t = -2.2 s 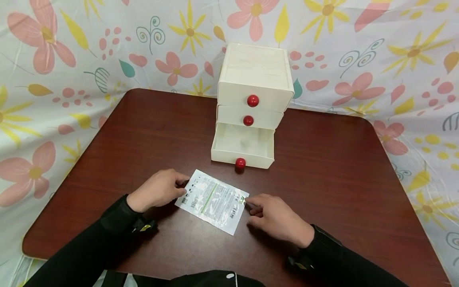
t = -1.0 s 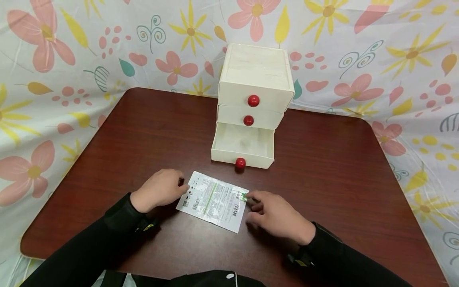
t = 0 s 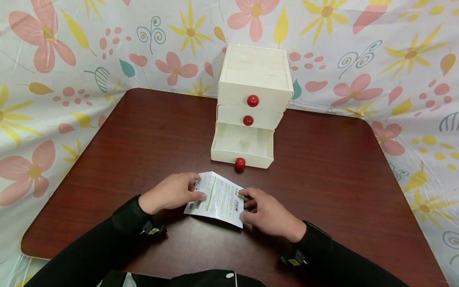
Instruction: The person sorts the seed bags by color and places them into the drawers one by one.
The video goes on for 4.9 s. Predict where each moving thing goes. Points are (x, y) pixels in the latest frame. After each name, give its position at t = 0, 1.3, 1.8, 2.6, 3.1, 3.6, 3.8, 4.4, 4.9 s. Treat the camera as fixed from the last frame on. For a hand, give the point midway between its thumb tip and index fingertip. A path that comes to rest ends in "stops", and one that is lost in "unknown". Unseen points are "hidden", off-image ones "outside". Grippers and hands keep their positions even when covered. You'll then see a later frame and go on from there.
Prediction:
flower seed packet: (217, 199) (219, 199) (220, 202) (230, 187) (242, 175) (253, 164) (250, 159) (246, 163) (243, 158)
left hand: (209, 188) (211, 191) (208, 188) (206, 185) (199, 173) (194, 152) (193, 147) stops
right hand: (247, 204) (247, 202) (246, 202) (262, 190) (277, 183) (290, 181) (288, 183) (267, 182) (260, 177)

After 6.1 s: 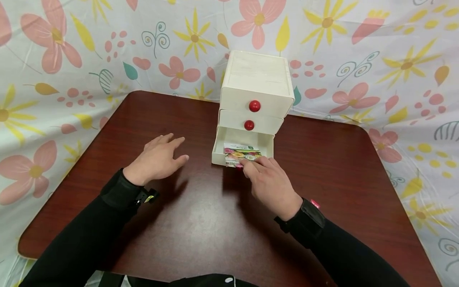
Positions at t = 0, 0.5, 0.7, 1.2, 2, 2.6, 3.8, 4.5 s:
cream plastic drawer with red knob: (243, 140) (243, 140) (243, 140) (243, 140) (243, 140) (243, 140) (243, 140) (244, 155)
flower seed packet: (242, 155) (241, 152) (242, 151) (241, 144) stops
right hand: (255, 172) (257, 169) (255, 167) (252, 162) (249, 163) (248, 165) (250, 171) (246, 172)

